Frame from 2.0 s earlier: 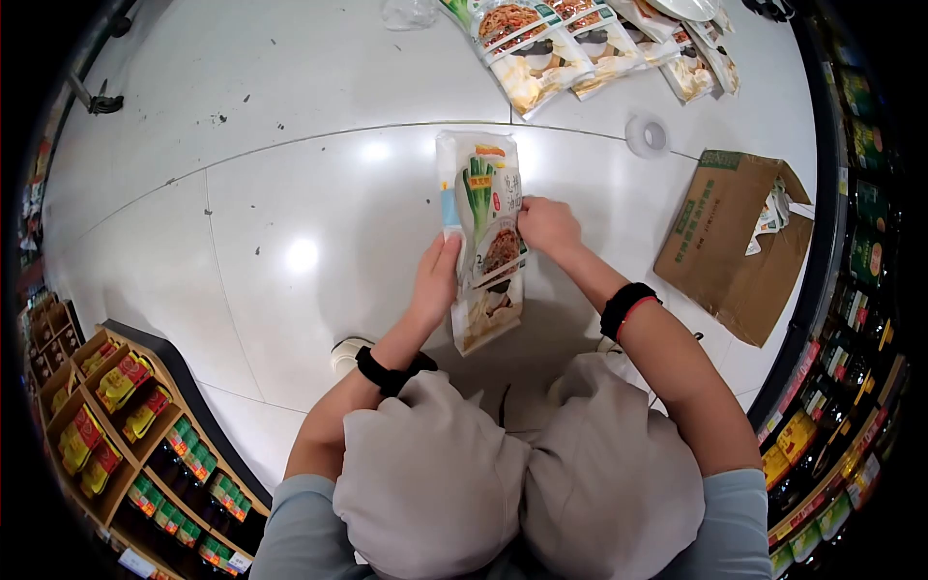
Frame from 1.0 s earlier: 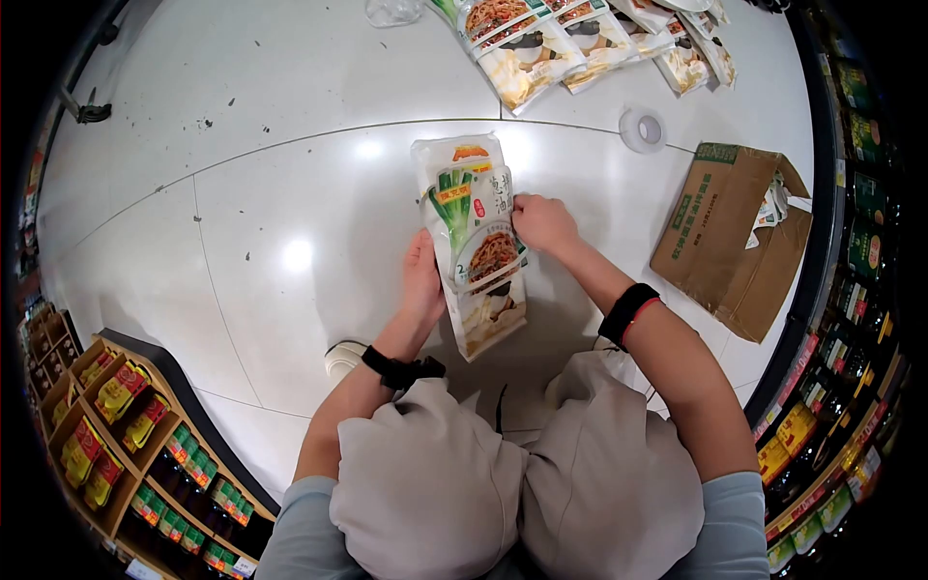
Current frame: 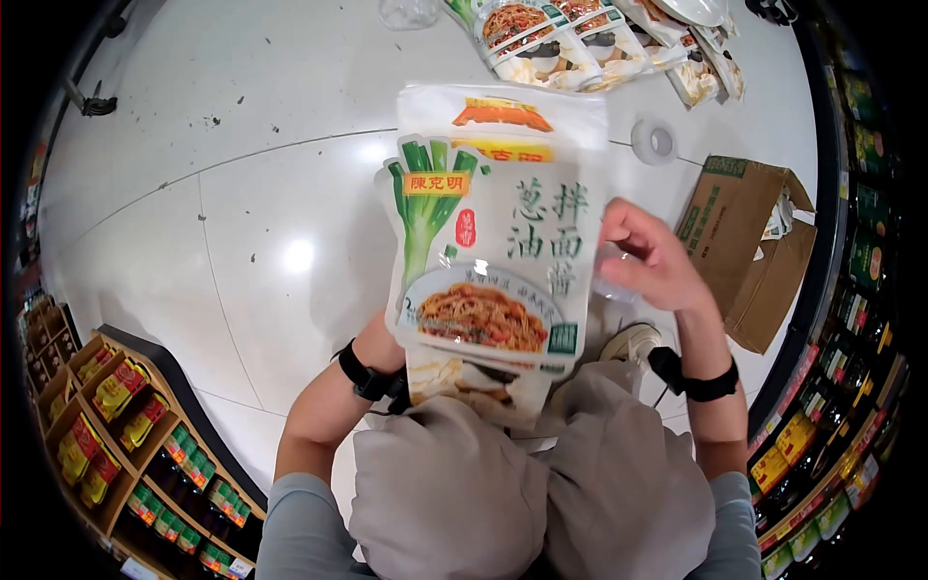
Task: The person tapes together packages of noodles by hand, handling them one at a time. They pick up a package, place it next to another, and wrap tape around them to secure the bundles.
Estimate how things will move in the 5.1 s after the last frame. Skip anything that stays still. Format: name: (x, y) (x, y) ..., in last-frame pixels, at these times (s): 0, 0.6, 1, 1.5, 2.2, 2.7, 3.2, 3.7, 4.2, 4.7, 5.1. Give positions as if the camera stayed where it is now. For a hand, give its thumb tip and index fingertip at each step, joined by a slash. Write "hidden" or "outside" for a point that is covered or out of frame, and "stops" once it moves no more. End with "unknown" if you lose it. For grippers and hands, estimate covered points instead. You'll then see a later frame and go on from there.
noodle package bundled with green sauce pouch: (490, 261) (517, 213) (467, 217) (459, 160) (470, 174) (479, 175) (464, 193) (491, 243) (449, 255) (433, 267) (435, 260)
roll of clear tape: (615, 275) (551, 237) (519, 219) (489, 203) (483, 261) (473, 258) (500, 253) (540, 246) (492, 252) (470, 251) (453, 267)
left hand: (444, 242)/(494, 236) (489, 189)/(518, 173) (517, 214)/(533, 222) (459, 175)/(451, 172) (465, 170)/(456, 172) (483, 171)/(472, 131) (440, 174)/(438, 152) (458, 185)/(509, 204) (460, 244)/(468, 239) (406, 255)/(411, 250) (426, 275)/(413, 259)
right hand: (594, 267)/(584, 240) (544, 197)/(541, 161) (497, 210)/(524, 176) (474, 200)/(473, 199) (466, 219)/(466, 251) (461, 224)/(467, 255) (516, 256)/(507, 236) (507, 238)/(497, 200) (470, 246)/(468, 215) (438, 229)/(465, 187) (445, 286)/(459, 216)

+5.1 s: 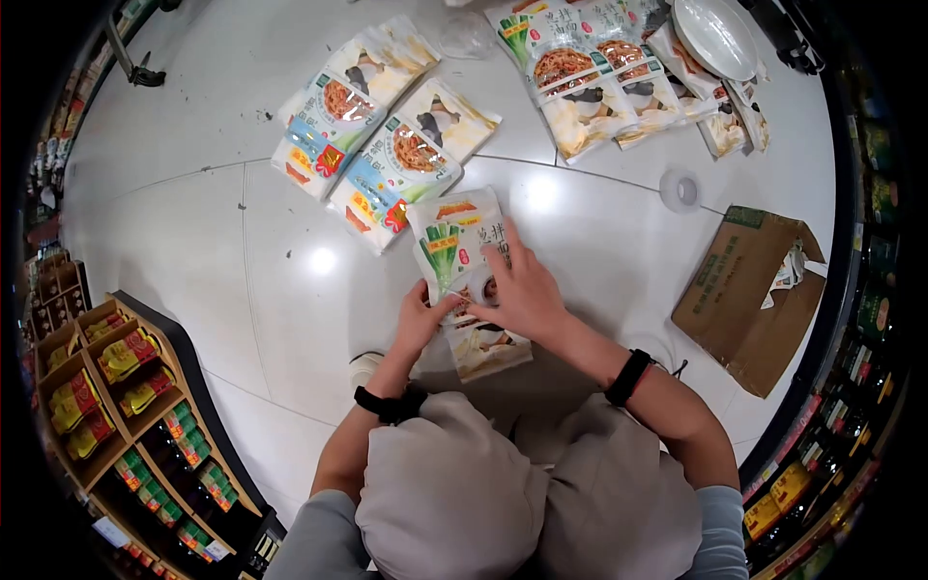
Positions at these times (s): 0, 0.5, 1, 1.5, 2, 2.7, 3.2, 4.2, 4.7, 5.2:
noodle package bundled with green sauce pouch: (468, 280) (474, 284) (478, 279) (545, 282) (517, 261) (538, 283) (526, 266) (541, 273) (509, 265) (552, 279)
roll of clear tape: (486, 289) (526, 279) (592, 265) (582, 283) (573, 299) (573, 299) (571, 294) (575, 290) (613, 307) (593, 300)
left hand: (458, 294)/(446, 277) (462, 293)/(454, 278) (457, 282)/(456, 267) (499, 263)/(533, 263) (491, 290)/(485, 271) (497, 292)/(534, 310) (503, 275)/(495, 266) (519, 265)/(531, 272) (486, 283)/(491, 264) (514, 275)/(530, 281)
right hand: (476, 305)/(497, 242) (508, 302)/(527, 279) (575, 262)/(598, 262) (518, 233)/(501, 213) (543, 251)/(551, 253) (562, 240)/(537, 226) (551, 254)/(576, 213) (571, 246)/(556, 211) (594, 272)/(583, 253) (580, 255)/(559, 227)

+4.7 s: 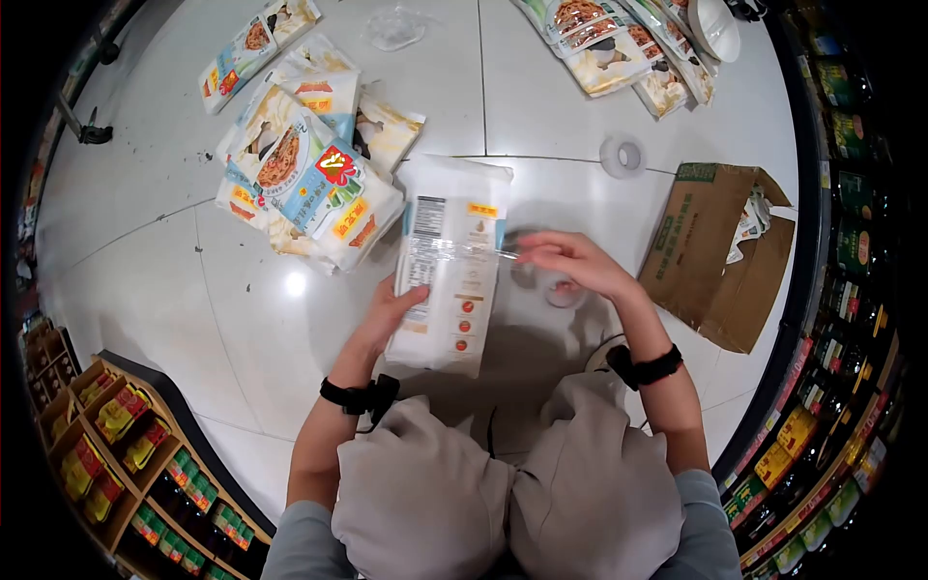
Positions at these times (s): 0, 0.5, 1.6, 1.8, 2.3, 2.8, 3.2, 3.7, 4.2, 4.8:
noodle package bundled with green sauce pouch: (450, 264) (490, 272) (515, 286) (542, 282) (504, 268) (532, 265) (476, 207) (477, 241) (494, 241) (484, 249)
roll of clear tape: (563, 289) (538, 285) hidden hidden hidden hidden (583, 204) stops
left hand: (428, 286)/(433, 266) (453, 274)/(474, 276) (450, 266)/(476, 261) (471, 269)/(509, 262) (470, 275)/(510, 286) (458, 246)/(516, 241) (464, 242)/(437, 183) (475, 283)/(493, 247) (470, 235)/(453, 211) (470, 241)/(448, 230)
right hand: (534, 257)/(523, 239) (513, 243)/(491, 217) (480, 226)/(465, 212) (494, 187)/(457, 188) (482, 220)/(467, 213) (522, 218)/(527, 214) (567, 221)/(557, 215) (538, 240)/(527, 223) (521, 232)/(526, 215) (512, 217)/(516, 198)

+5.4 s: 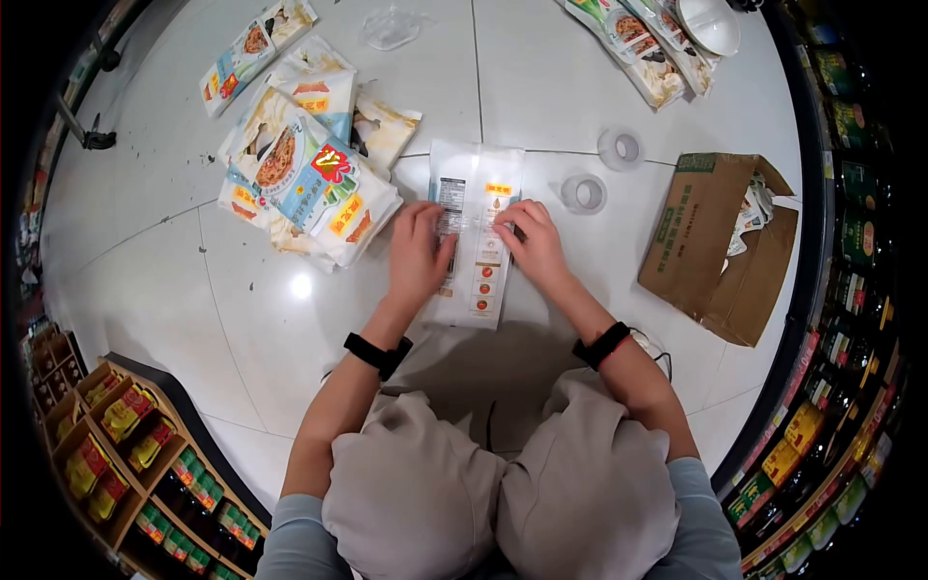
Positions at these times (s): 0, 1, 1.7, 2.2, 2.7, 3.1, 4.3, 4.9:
noodle package bundled with green sauce pouch: (471, 235) (476, 237) (480, 232) (476, 232) (409, 218) (461, 228) (525, 50) (586, 42)
left hand: (453, 230)/(433, 206) (495, 227)/(499, 220) (496, 227)/(501, 214) (452, 235)/(433, 206) (412, 254)/(391, 207) (415, 237)/(416, 212) (308, 257)/(302, 248) (331, 240)/(319, 236)
right hand: (498, 226)/(502, 214) (513, 211)/(517, 210) (514, 226)/(513, 219) (497, 228)/(518, 214) (473, 221)/(479, 180) (487, 228)/(480, 206) (547, 84)/(568, 62) (634, 66)/(644, 41)

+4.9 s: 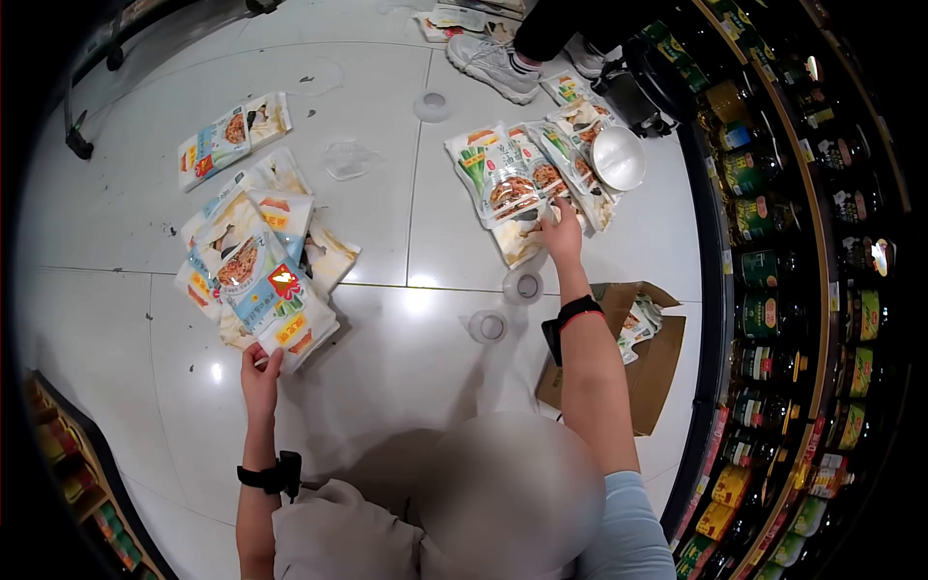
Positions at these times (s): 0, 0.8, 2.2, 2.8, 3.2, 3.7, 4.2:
noodle package bundled with green sauce pouch: (505, 193) (493, 211) stops
white and blue noodle package: (261, 278) (283, 298) (400, 371) stops
green and white scallion sauce pouch: hidden hidden (430, 393) (399, 360) (400, 350) (400, 358) (401, 360)
left hand: (277, 346)/(265, 340) (247, 360)/(241, 331) (335, 354)/(332, 329) (382, 371)/(387, 342) (392, 382)/(395, 340) (393, 378)/(396, 344) (404, 396)/(420, 373)
right hand: (541, 215)/(553, 192) (504, 381)/(503, 358) (463, 382)/(451, 359) (410, 379)/(401, 349) (416, 375)/(404, 342) (461, 369)/(456, 333) (487, 350)/(487, 327)

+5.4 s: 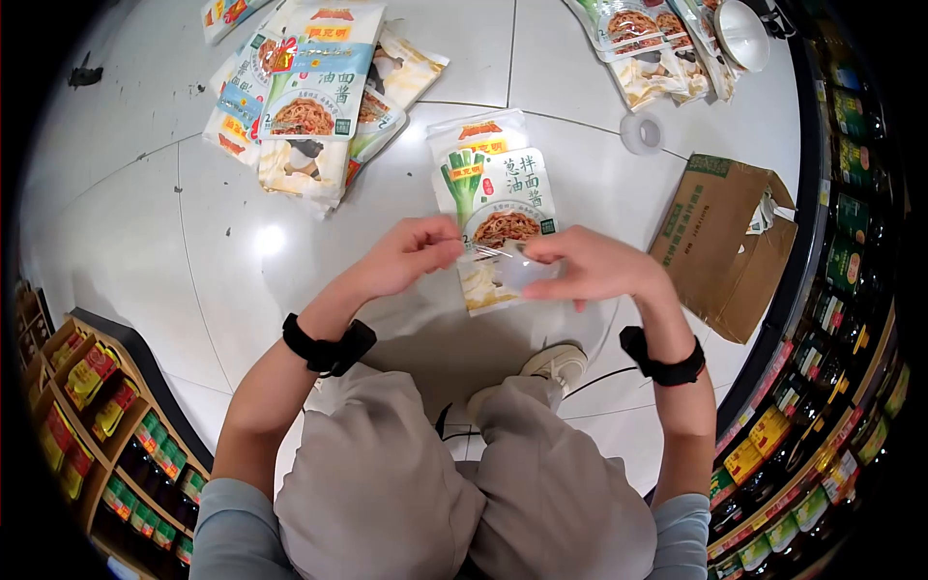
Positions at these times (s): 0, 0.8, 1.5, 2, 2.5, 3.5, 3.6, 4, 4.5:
roll of clear tape: (528, 268) (556, 249) (572, 238) (482, 245) (465, 249) (499, 230) (502, 229) (514, 223) (515, 221)
white and blue noodle package: (490, 213) (490, 213) (507, 216) (524, 293) (507, 302) (502, 258) (505, 233) (424, 207) (431, 207)
green and white scallion sauce pouch: (500, 202) (496, 203) (513, 210) hidden hidden hidden (544, 261) (433, 182) (445, 193)
left hand: (458, 240)/(449, 253) (401, 226)/(427, 210) (449, 220)/(460, 202) (517, 286)/(526, 284) (505, 290)/(510, 287) (509, 304)/(509, 241) (494, 275)/(496, 217) (405, 200)/(415, 189) (419, 218)/(406, 180)
right hand: (534, 281)/(552, 270) (549, 181)/(554, 182) (561, 216)/(544, 220) (568, 234)/(508, 244) (557, 237)/(500, 230) (531, 230)/(501, 218) (519, 220)/(495, 212) (509, 209)/(498, 209) (515, 202)/(501, 204)

